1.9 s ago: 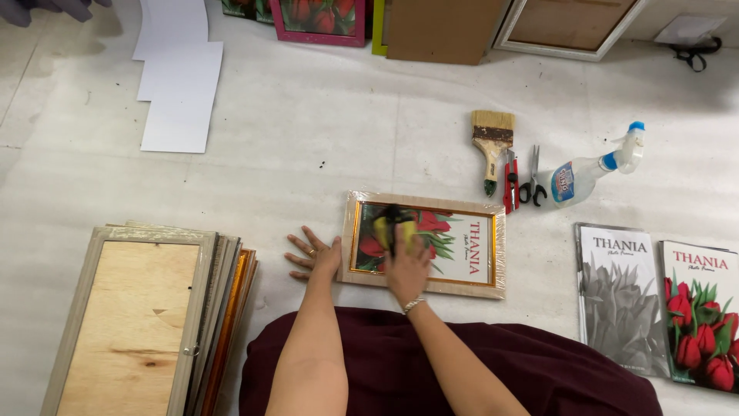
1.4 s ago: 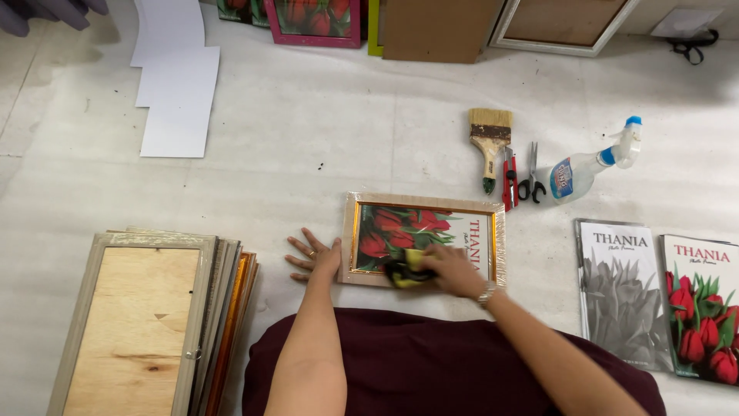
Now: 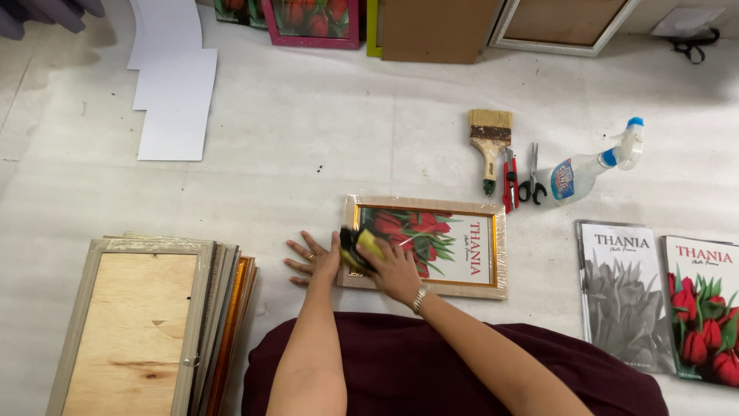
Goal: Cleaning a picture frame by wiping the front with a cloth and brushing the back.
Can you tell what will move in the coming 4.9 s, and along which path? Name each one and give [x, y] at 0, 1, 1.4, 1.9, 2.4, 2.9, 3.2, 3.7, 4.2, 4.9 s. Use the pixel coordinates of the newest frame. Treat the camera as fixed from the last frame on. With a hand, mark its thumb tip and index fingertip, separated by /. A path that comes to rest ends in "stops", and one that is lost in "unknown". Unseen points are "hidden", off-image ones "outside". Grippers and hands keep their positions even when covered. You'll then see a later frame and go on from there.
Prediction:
yellow and black cloth: [360, 250] [402, 270] [439, 200] [447, 249] [450, 250] [473, 197] [467, 231] [471, 217] [455, 261] [455, 210]
right hand: [371, 274]/[359, 249] [424, 286]/[406, 264] [441, 223]/[445, 195] [474, 263]/[457, 243] [476, 267]/[460, 246] [485, 218]/[481, 195] [489, 249]/[476, 229] [494, 234]/[481, 214] [485, 278]/[463, 259] [462, 233]/[462, 209]

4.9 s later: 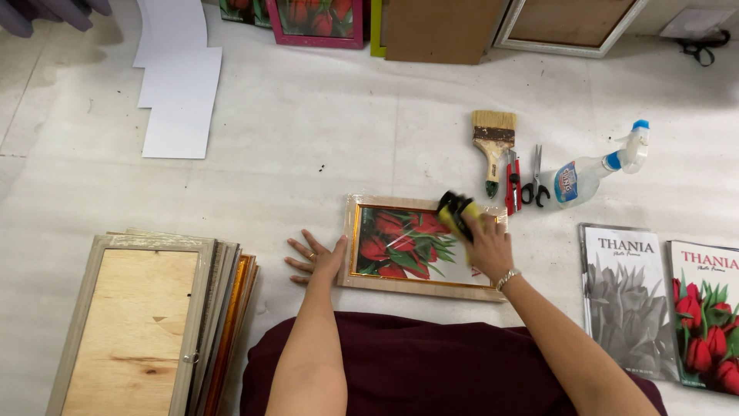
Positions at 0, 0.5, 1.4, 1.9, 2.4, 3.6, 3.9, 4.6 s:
yellow and black cloth: [458, 215] [421, 242] [399, 224] [362, 281] [364, 213] [471, 217] [402, 219] [395, 237]
left hand: [343, 235]/[302, 232] [343, 235]/[302, 232] [341, 234]/[302, 233] [327, 231]/[302, 234] stops
right hand: [466, 238]/[465, 214] [430, 259]/[423, 238] [416, 243]/[402, 217] [387, 304]/[363, 279] [383, 235]/[370, 205] [458, 240]/[480, 216] [397, 246]/[410, 218] [400, 262]/[402, 232]

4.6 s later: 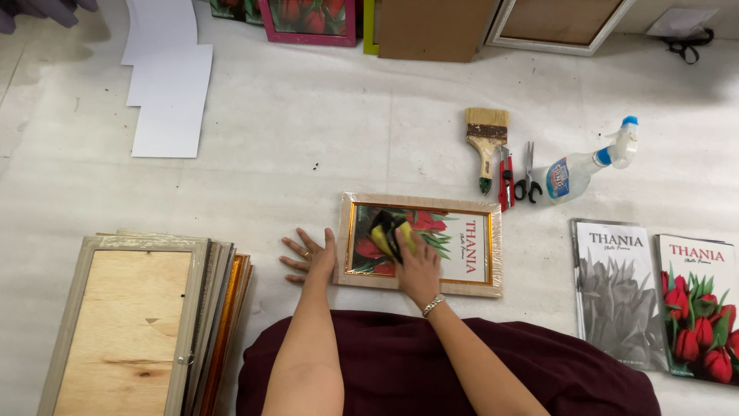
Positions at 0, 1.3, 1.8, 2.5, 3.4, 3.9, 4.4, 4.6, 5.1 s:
yellow and black cloth: [390, 235] [357, 273] [476, 276] [354, 258] [453, 239] [344, 232] [461, 225] [471, 220] [377, 215]
right hand: [396, 260]/[397, 230] [383, 292]/[365, 274] [512, 283]/[484, 266] [372, 281]/[360, 256] [473, 260]/[462, 239] [361, 258]/[350, 234] [482, 244]/[470, 220] [489, 239]/[478, 217] [386, 240]/[381, 215]

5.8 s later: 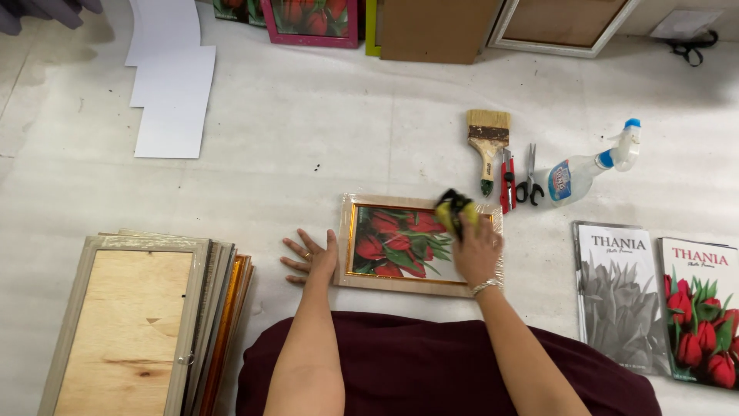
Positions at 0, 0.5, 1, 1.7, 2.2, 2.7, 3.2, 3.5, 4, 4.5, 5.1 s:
yellow and black cloth: [456, 213] [473, 212] [346, 225] [471, 228] [354, 263] [487, 238] [352, 252] [391, 210] [523, 222] [565, 237] [565, 237]
left hand: [328, 230]/[297, 233] [328, 230]/[296, 232] [328, 229]/[298, 233] [328, 230]/[298, 233] [326, 229]/[298, 233] [327, 229]/[297, 233] [328, 228]/[298, 232] [328, 228]/[297, 233] [334, 239]/[298, 232] [348, 248]/[328, 243] [358, 242]/[337, 229]
right hand: [457, 240]/[462, 214] [456, 237]/[477, 215] [352, 255]/[349, 226] [455, 250]/[474, 229] [367, 289]/[358, 267] [477, 261]/[493, 249] [367, 275]/[358, 250] [400, 234]/[397, 207] [529, 244]/[531, 225] [513, 235]/[521, 227] [495, 242]/[508, 228]

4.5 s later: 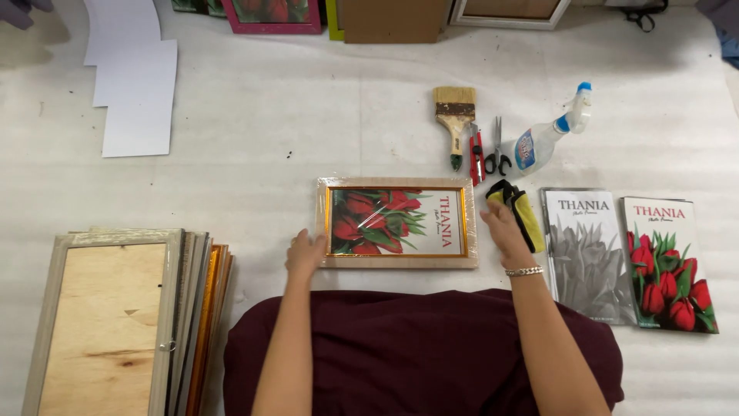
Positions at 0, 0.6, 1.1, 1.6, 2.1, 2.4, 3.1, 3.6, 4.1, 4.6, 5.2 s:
picture frame with tulip print: [397, 223] [399, 222] [396, 219] [409, 187] [403, 206] [400, 214] stops
wide wooden paintbrush: [455, 118] [455, 118] [455, 118] [455, 118] [455, 118] [455, 118] [455, 118] [455, 118] [456, 112] [475, 210] [472, 216]
left hand: [325, 235]/[306, 232] [333, 227]/[312, 217] [331, 211]/[318, 208] [309, 192]/[311, 186] [299, 201]/[295, 196] [319, 222]/[313, 213] [338, 234]/[317, 222] [332, 219]/[300, 212] [338, 225]/[301, 210] stops
right hand: [481, 210]/[489, 202] [466, 219]/[479, 205] [479, 203]/[478, 200] [511, 176]/[507, 166] [501, 199]/[497, 197] [482, 218]/[484, 212] [470, 224]/[475, 215] [477, 197]/[474, 193] [449, 154]/[453, 142] [480, 191]/[491, 188] [455, 214]/[473, 218]

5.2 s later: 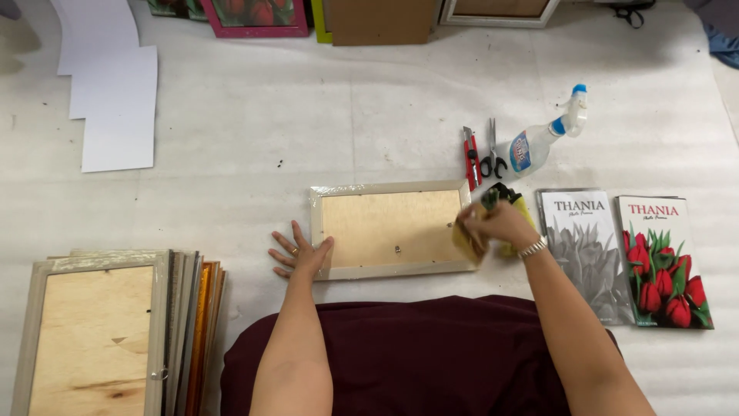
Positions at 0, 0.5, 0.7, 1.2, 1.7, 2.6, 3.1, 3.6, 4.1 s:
wide wooden paintbrush: [473, 228] [472, 230] [476, 165] [400, 203] [338, 206] [324, 209] [460, 200] [351, 276] [340, 254]
left hand: [331, 237]/[292, 223] [331, 234]/[292, 222] [330, 234]/[292, 223] [321, 229]/[294, 224] [308, 229]/[293, 225] stops
right hand: [455, 225]/[472, 226] [462, 226]/[470, 219] [466, 175]/[472, 151] [398, 214]/[396, 205] [342, 220]/[337, 208] [328, 226]/[326, 215] [461, 207]/[458, 197] [350, 258]/[348, 251] [338, 238]/[341, 230]

